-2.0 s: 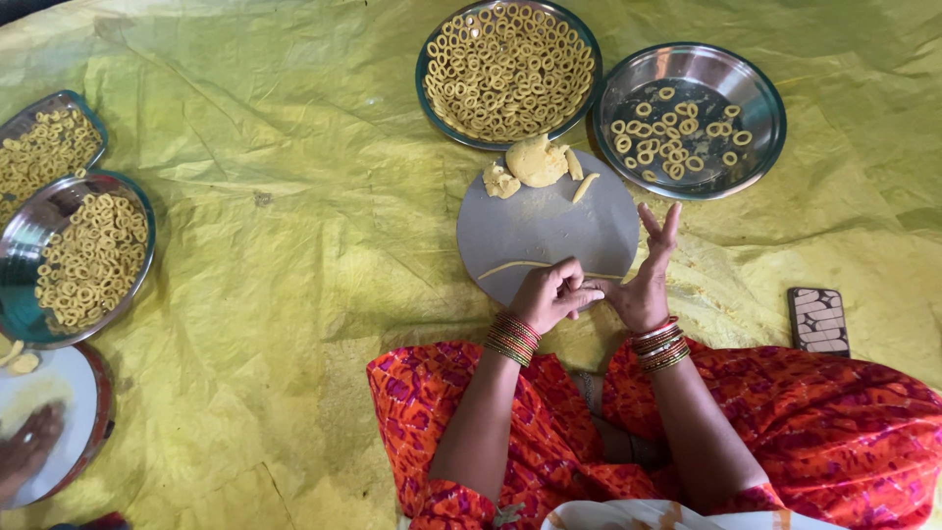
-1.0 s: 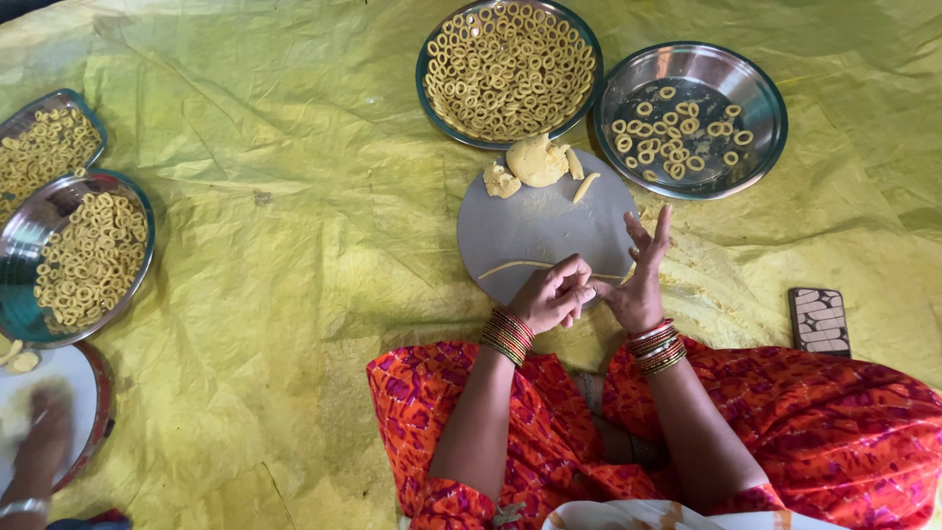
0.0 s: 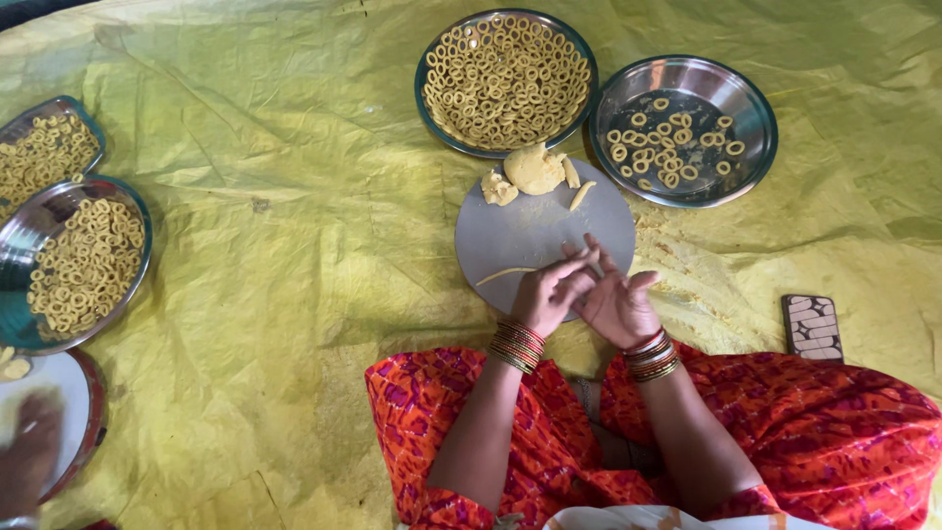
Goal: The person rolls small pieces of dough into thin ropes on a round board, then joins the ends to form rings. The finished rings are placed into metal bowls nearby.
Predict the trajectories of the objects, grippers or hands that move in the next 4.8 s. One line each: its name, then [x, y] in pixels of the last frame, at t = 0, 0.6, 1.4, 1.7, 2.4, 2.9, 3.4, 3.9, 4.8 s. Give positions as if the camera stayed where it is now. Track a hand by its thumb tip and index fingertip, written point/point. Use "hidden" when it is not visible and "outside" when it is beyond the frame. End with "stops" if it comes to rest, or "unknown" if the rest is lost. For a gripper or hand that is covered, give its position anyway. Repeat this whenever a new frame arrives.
long thin dough rope: [518, 269] [558, 272] [564, 282] [565, 286] [567, 288] [551, 286] [501, 263] [478, 253] [585, 246]
left hand: [593, 288]/[585, 262] [541, 266]/[547, 257] [481, 276]/[484, 272] [534, 257]/[517, 247] [565, 267]/[562, 248] [497, 279]/[497, 282] [490, 250]/[486, 237] [454, 232]/[451, 220] [552, 251]/[553, 238]
right hand: [660, 275]/[586, 237] [574, 288]/[588, 251] [629, 258]/[639, 289] [664, 253]/[616, 263] [555, 228]/[573, 194] [599, 286]/[592, 279] [581, 251]/[623, 220] [501, 250]/[516, 214] [583, 266]/[578, 256]

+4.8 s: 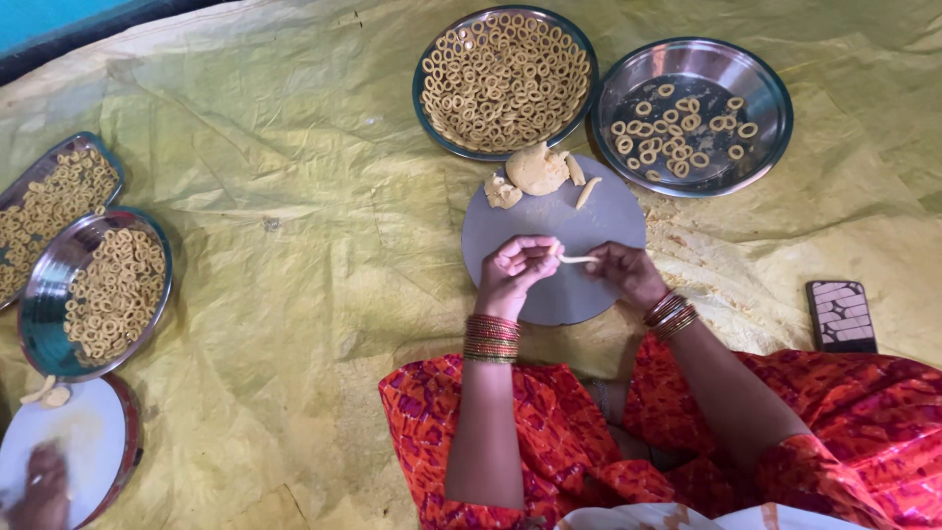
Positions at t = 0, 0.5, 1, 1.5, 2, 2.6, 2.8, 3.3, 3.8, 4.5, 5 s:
long thin dough rope: [571, 259] [552, 270] [588, 267] [590, 262] [584, 268] [581, 268] [580, 269] [569, 276] [576, 268] [558, 274] [554, 259]
left hand: [549, 257]/[549, 244] [507, 283]/[508, 267] [539, 282]/[538, 254] [538, 259]/[535, 244] [535, 262]/[534, 253] [543, 271]/[547, 265] [545, 271]/[548, 263] [544, 268]/[543, 254] [545, 263]/[545, 246] [530, 262]/[529, 254] [549, 282]/[545, 275]
right hand: [590, 266]/[584, 256] [598, 266]/[593, 246] [564, 282]/[556, 265] [555, 277]/[557, 263] [554, 280]/[550, 268] [559, 277]/[556, 267] [558, 277]/[557, 268] [570, 262]/[565, 243] [569, 269]/[559, 264] [562, 283]/[567, 262] [587, 265]/[570, 256]

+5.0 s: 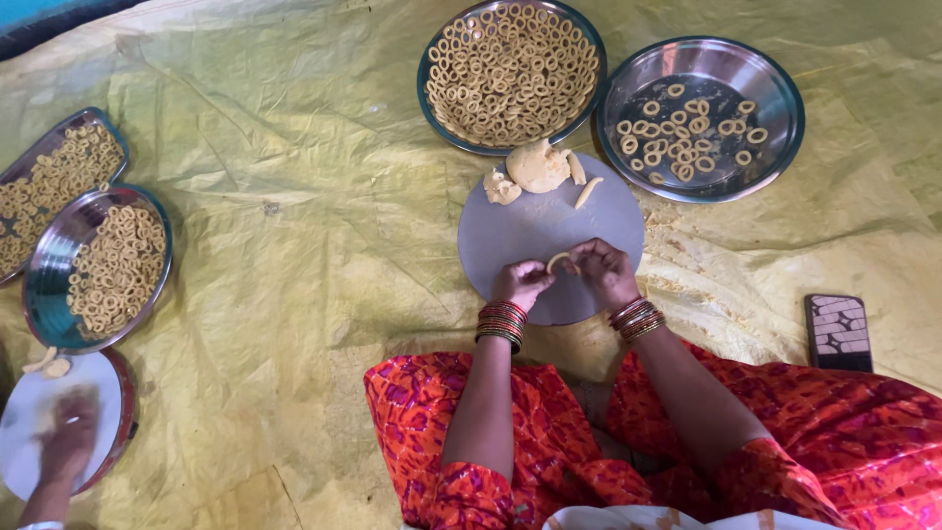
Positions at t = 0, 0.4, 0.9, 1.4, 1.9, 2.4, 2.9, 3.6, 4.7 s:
long thin dough rope: [559, 256] [558, 252] [547, 266] [546, 269] [552, 271] [573, 265] [572, 270] [582, 253] [573, 280]
left hand: [553, 279]/[549, 271] [539, 259]/[545, 256] [531, 250]/[533, 243] [537, 269]/[546, 255] [549, 268]/[553, 262] [543, 262]/[547, 253] [547, 266]/[549, 250] [534, 259]/[536, 254] [545, 269]/[549, 259]
right hand: [592, 264]/[575, 254] [578, 261]/[571, 249] [551, 277]/[551, 260] [554, 274]/[548, 264] [562, 273]/[556, 264] [573, 258]/[570, 244] [574, 269]/[563, 260] [586, 265]/[592, 252] [569, 261]/[560, 257]

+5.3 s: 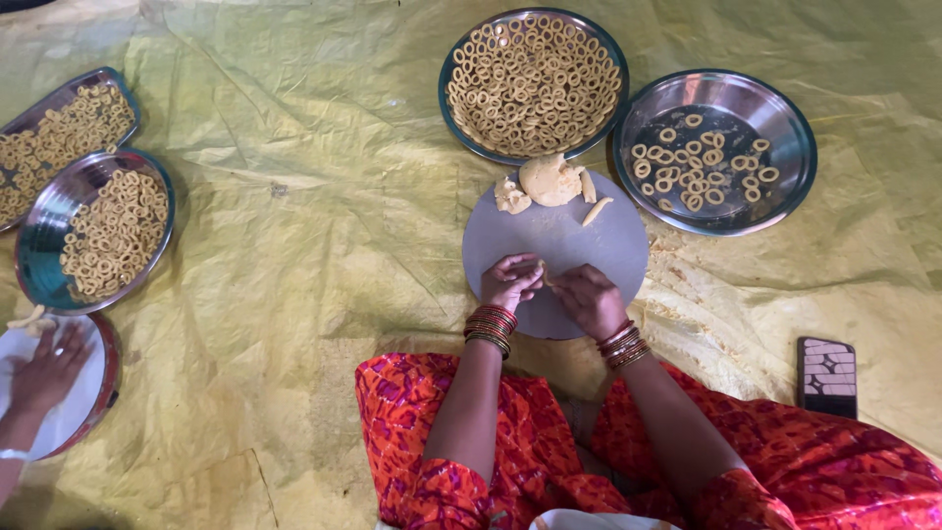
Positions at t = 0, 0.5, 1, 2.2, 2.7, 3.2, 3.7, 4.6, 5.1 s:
long thin dough rope: [548, 277] [552, 281] [570, 283] [573, 271] [573, 271] hidden hidden hidden hidden
short dough strip: [596, 211] [596, 211] [596, 211] [596, 211] [594, 212] [572, 270] [570, 275] [569, 288] [567, 262]
left hand: [539, 270]/[535, 259] [548, 279]/[551, 274] [547, 275]/[549, 273] [527, 307]/[491, 256] [529, 311]/[492, 251] [523, 310]/[497, 254] [497, 277]/[502, 252] [500, 273]/[505, 253] [501, 270]/[507, 248]
right hand: [558, 291]/[556, 281] [559, 287]/[559, 276] [573, 272]/[572, 264] [662, 238]/[660, 216] [603, 216]/[606, 207] [576, 264]/[593, 234] [532, 278]/[571, 237] [563, 291]/[567, 277] [521, 261]/[561, 218]

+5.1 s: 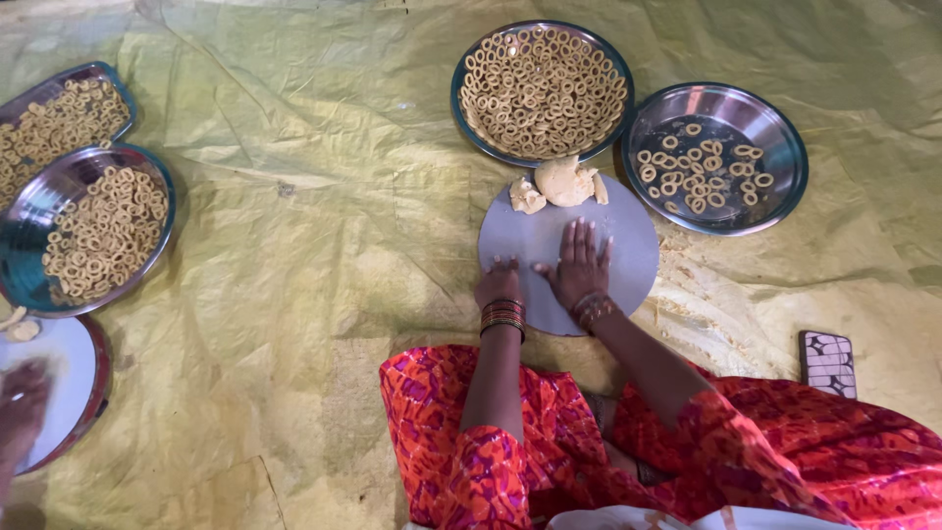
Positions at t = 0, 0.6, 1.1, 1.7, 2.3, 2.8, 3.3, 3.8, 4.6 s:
short dough strip: [580, 265] [584, 259] [592, 261] [595, 264] [594, 299] [590, 301] [593, 283] [592, 258] [587, 281]
right hand: [535, 264]/[574, 224] [546, 260]/[586, 219] [559, 261]/[595, 220] [566, 270]/[603, 231] [545, 351]/[561, 291] [543, 354]/[553, 297] [538, 305]/[565, 255] [559, 251]/[596, 213] [563, 324]/[589, 272]

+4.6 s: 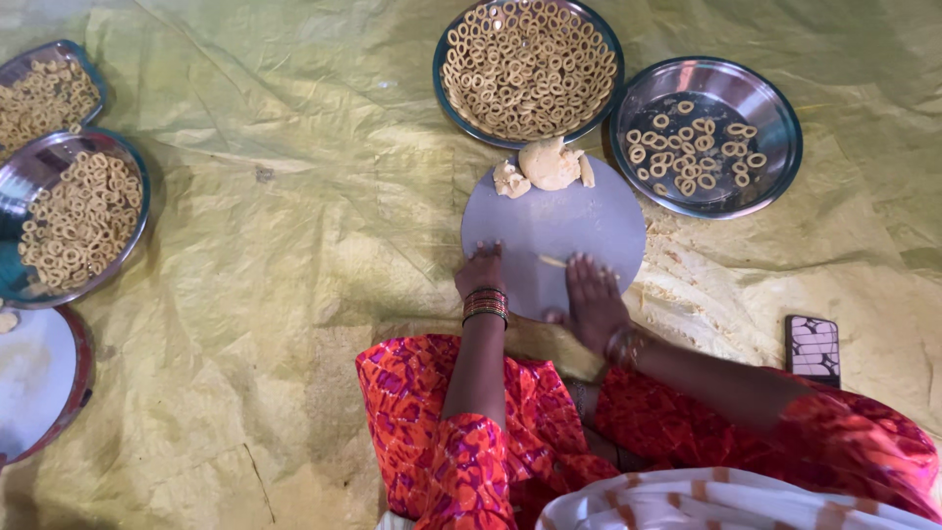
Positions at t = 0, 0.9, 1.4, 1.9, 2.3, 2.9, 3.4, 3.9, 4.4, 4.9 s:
short dough strip: [571, 266] [586, 279] [577, 280] [574, 274] [568, 249] [575, 246] [574, 247] [565, 277] [577, 276] [577, 276]
left hand: [489, 263]/[497, 240] [494, 270]/[501, 239] [499, 244]/[493, 237] [498, 246]/[494, 241] [490, 254]/[497, 234] [490, 256]/[497, 235] [491, 260]/[495, 237] [488, 257]/[492, 239] [548, 350]/[535, 344] [611, 413]/[613, 390]
right hand: [546, 310]/[573, 257] [527, 321]/[543, 265] [512, 315]/[528, 262] [516, 315]/[524, 260] [536, 241]/[576, 197] [547, 229]/[589, 193] [548, 277]/[578, 231] [557, 321]/[572, 268] [610, 284]/[611, 276] [591, 266]/[589, 254]

